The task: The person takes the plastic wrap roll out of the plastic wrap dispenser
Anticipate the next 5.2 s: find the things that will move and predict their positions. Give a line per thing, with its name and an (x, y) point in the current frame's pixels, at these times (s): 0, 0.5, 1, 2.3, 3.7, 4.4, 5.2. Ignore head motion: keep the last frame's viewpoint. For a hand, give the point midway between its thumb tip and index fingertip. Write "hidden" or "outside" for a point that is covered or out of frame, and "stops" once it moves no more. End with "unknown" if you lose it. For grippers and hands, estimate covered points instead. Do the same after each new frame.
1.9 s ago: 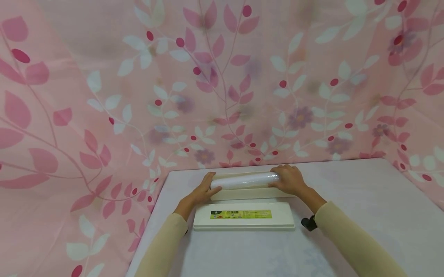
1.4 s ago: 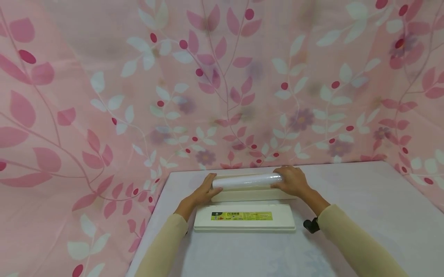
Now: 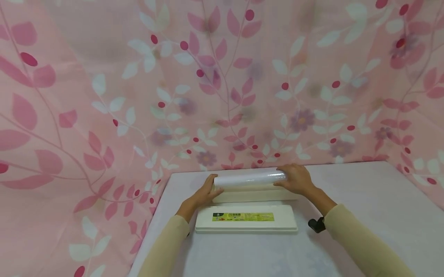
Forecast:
plastic wrap roll: (251, 179) (252, 176) (251, 173) (268, 174) (302, 171) (315, 175) (312, 182)
right hand: (274, 178) (277, 176) (275, 175) (294, 179) (327, 186) (339, 193) (335, 199)

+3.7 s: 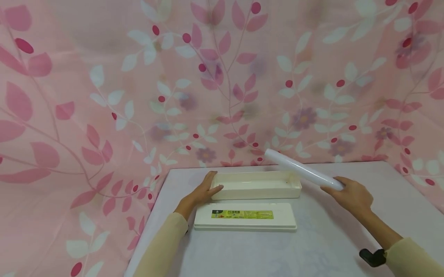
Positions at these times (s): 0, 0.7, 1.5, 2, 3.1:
plastic wrap roll: (303, 169) (315, 174) (313, 180) (313, 183) (310, 184)
right hand: (327, 185) (339, 192) (335, 198) (335, 201) (331, 205)

